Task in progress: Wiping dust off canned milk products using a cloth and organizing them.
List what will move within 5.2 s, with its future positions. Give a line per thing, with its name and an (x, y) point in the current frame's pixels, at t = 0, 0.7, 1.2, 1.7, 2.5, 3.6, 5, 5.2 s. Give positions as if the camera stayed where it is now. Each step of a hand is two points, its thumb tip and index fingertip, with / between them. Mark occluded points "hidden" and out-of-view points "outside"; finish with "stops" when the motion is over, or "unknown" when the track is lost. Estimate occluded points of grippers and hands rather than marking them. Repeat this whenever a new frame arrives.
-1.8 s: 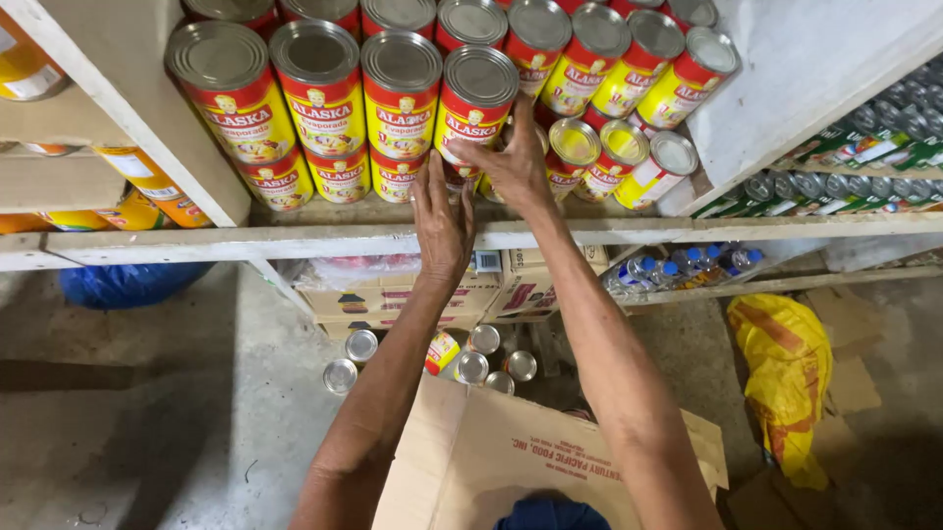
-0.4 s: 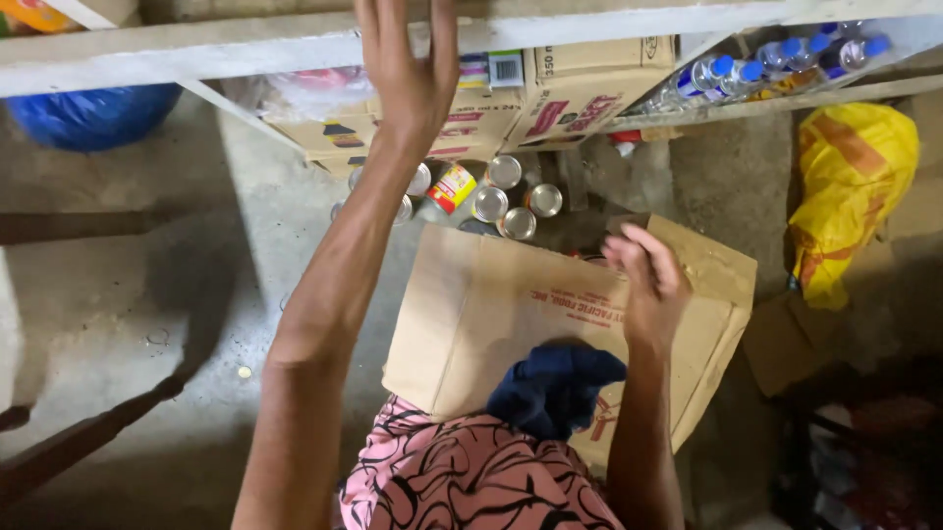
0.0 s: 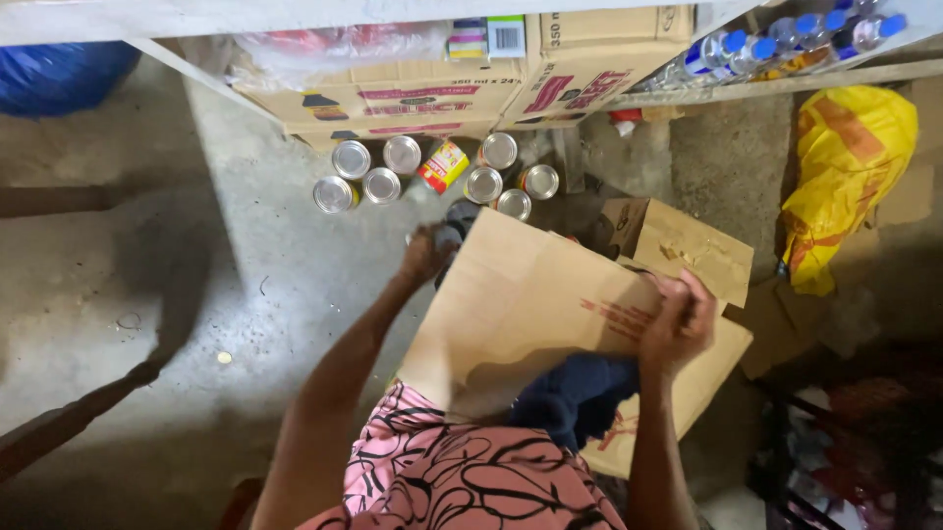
red and yellow milk can: hidden (570, 250) (570, 250) (561, 247) (566, 236) (462, 379) (485, 315) (483, 312)
blue cloth: (575, 397) (575, 397) (575, 397) (575, 397) (575, 397) (575, 397) (547, 368) (537, 351)
flattened cardboard with red print: (560, 339) (587, 349) (595, 344) (589, 345) (589, 337) (552, 282) stops
left hand: (456, 246)/(443, 223) (513, 238)/(516, 207) (527, 252)/(530, 239) (554, 271)/(574, 244) (563, 256)/(561, 217) (471, 392)/(447, 349) (504, 341)/(482, 280) (514, 344)/(482, 274)
right hand: (682, 282)/(685, 270) (732, 321)/(734, 312) (733, 321)/(734, 313) (714, 313)/(718, 305) (697, 302)/(702, 296) (584, 397)/(579, 385) (493, 375)/(505, 332) (482, 359)/(507, 302)

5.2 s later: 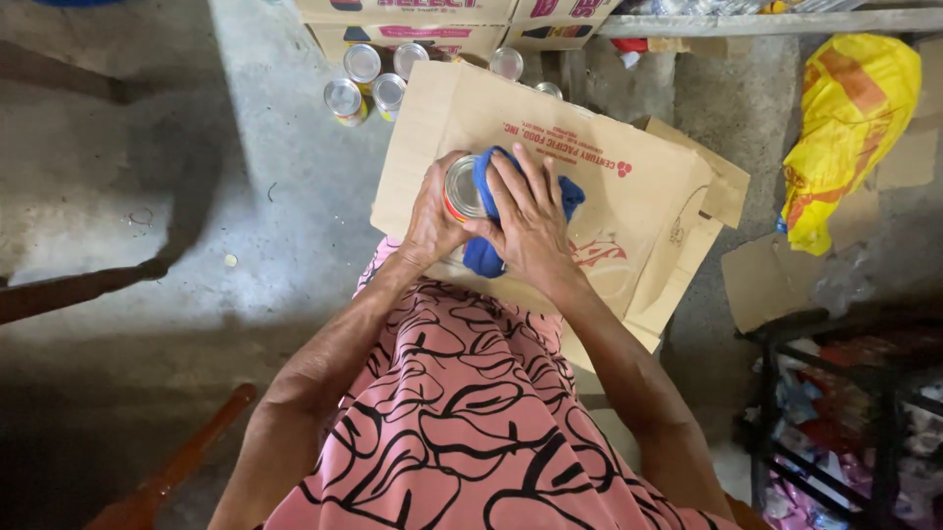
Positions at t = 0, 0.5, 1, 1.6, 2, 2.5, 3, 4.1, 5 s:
blue cloth: (513, 203) (520, 201) (513, 194) (527, 203) (522, 215) (519, 210) (527, 217) (522, 216) (519, 211)
left hand: (496, 228)/(466, 153) (499, 221)/(477, 147) (505, 220)/(475, 143) (506, 227)/(484, 147) (493, 222)/(478, 153) (498, 214)/(480, 152) (491, 211)/(476, 153) (494, 213)/(463, 151) (484, 200)/(462, 146)
right hand: (460, 224)/(486, 166) (475, 249)/(475, 203) (462, 221)/(473, 169) (454, 239)/(467, 186) (479, 242)/(501, 202) (482, 202)/(480, 184) (471, 219)/(471, 204) (479, 227)/(481, 211) (472, 198)/(474, 181)

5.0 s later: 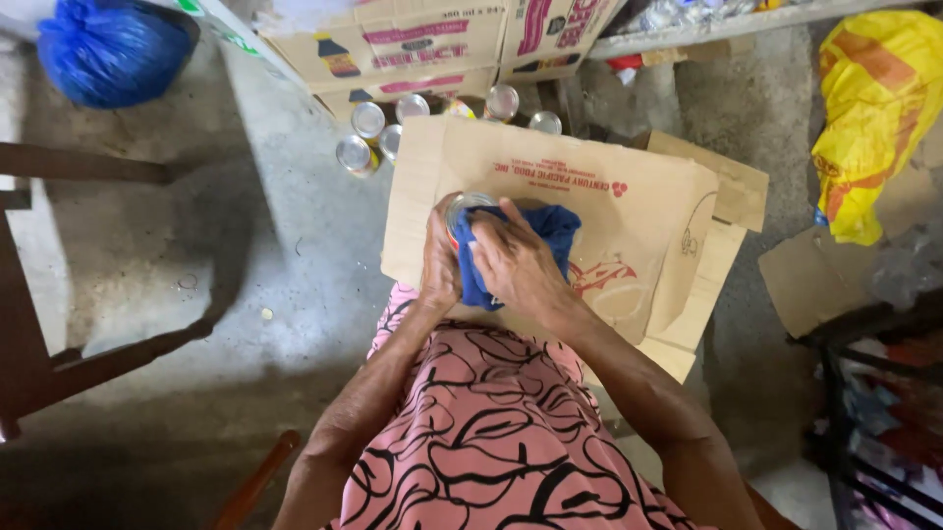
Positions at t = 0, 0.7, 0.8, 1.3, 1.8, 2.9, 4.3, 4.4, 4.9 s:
red and yellow milk can: (469, 218) (466, 228) (472, 230) (466, 221) (455, 214) (477, 241) (469, 225) (472, 225) (465, 232)
blue cloth: (516, 247) (516, 250) (520, 253) (516, 251) (526, 253) (519, 248) (520, 269) (513, 262) (518, 277)
left hand: (487, 239)/(461, 193) (493, 245)/(466, 197) (496, 248)/(464, 197) (484, 240)/(458, 197) (389, 180)/(448, 175) (439, 213)/(464, 188) (452, 210)/(470, 206) (463, 214)/(483, 208) (406, 191)/(459, 194)
right hand: (472, 240)/(471, 224) (481, 234)/(483, 221) (488, 245)/(492, 231) (449, 240)/(451, 227) (477, 296)/(480, 281) (511, 182)/(483, 202) (470, 253)/(498, 185) (484, 221)/(509, 156) (494, 255)/(503, 196)

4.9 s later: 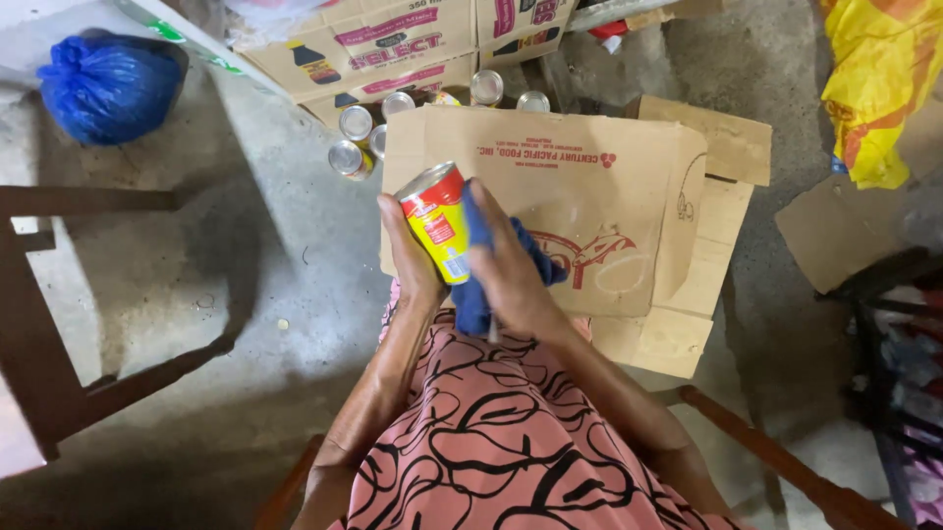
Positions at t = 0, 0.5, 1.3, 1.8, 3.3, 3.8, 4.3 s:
red and yellow milk can: (441, 224) (458, 241) (434, 193) (454, 249) (493, 287) (531, 355) (527, 272)
blue cloth: (492, 262) (484, 240) (495, 247) (486, 223) (511, 246) (505, 256) (546, 216)
left hand: (373, 190)/(432, 187) (428, 203)/(447, 188) (389, 174)/(404, 165) (420, 214)/(455, 209) (526, 338)/(497, 233) (530, 349)/(562, 332) (543, 289)/(503, 229)
right hand: (464, 242)/(467, 182) (467, 164)/(452, 114) (428, 258)/(440, 196) (478, 158)/(454, 117) (500, 246)/(484, 224) (465, 294)/(480, 266) (549, 176)/(535, 192)

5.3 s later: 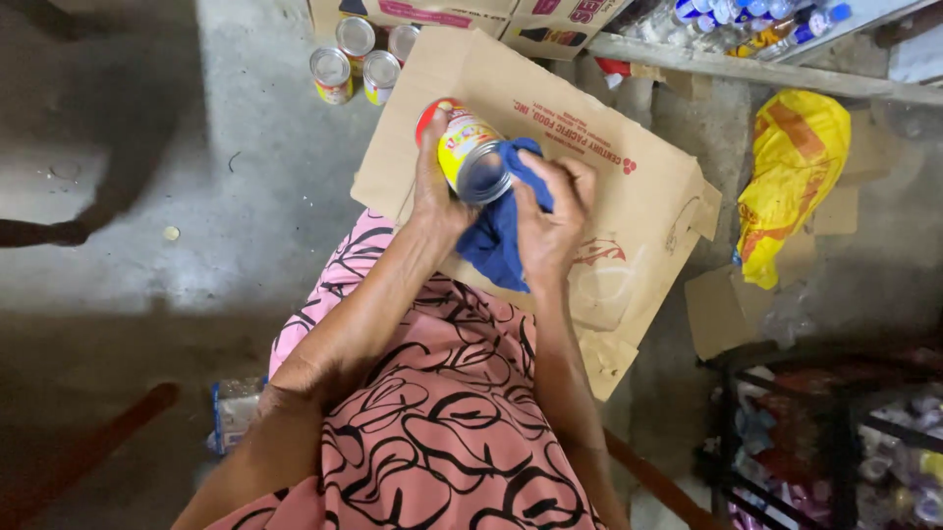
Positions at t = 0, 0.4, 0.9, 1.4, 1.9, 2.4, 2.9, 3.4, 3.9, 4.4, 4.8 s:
red and yellow milk can: (464, 150) (473, 150) (474, 147) (478, 149) (480, 147) (478, 154) (485, 156) stops
blue cloth: (504, 224) (490, 228) (498, 209) (513, 209) (511, 215) (514, 221) (550, 214) (548, 233) (548, 233) (548, 234) (541, 230)
left hand: (428, 104)/(467, 121) (446, 115)/(477, 130) (447, 111)/(470, 119) (452, 110)/(476, 120) (452, 110)/(469, 115) (449, 114)/(481, 128) (468, 113)/(491, 135) (466, 122)/(487, 138) stops
right hand: (512, 176)/(522, 156) (477, 188)/(478, 162) (492, 175)/(485, 147) (520, 171)/(514, 144) (518, 182)/(505, 157) (512, 184)/(498, 159) (566, 170)/(552, 163) (516, 201)/(509, 204) (519, 201)/(517, 208) (515, 198)/(517, 200) (525, 201)/(529, 202)

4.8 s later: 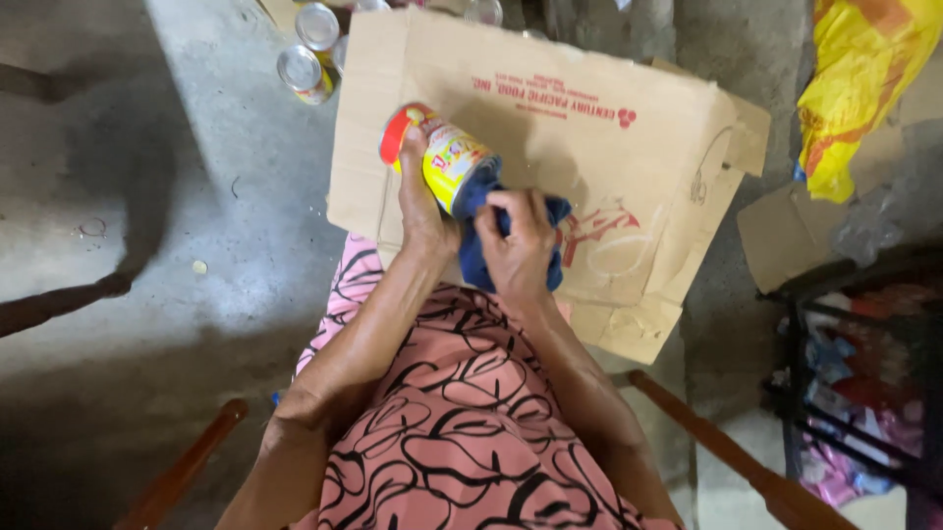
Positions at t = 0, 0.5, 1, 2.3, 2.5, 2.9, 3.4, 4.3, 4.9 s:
red and yellow milk can: (441, 158) (431, 140) (456, 133) (509, 189) (498, 188) (519, 217) (494, 177) (477, 187) (472, 224)
blue cloth: (508, 233) (560, 227) (524, 218) (542, 239) (533, 232) (540, 247) (516, 234) (515, 234) (509, 238)
left hand: (411, 132)/(442, 142) (387, 118)/(387, 122) (467, 146)/(403, 74) (509, 211)/(494, 108) (460, 207)/(496, 125) (540, 287)/(519, 141) (508, 189)/(486, 109) (538, 252)/(473, 138) (512, 240)/(495, 137)
right hand: (486, 202)/(488, 205) (640, 177)/(623, 172) (459, 248)/(448, 222) (499, 257)/(546, 136) (474, 281)/(543, 128) (567, 233)/(524, 146) (513, 246)/(523, 159) (511, 209)/(496, 156) (534, 172)/(492, 177)

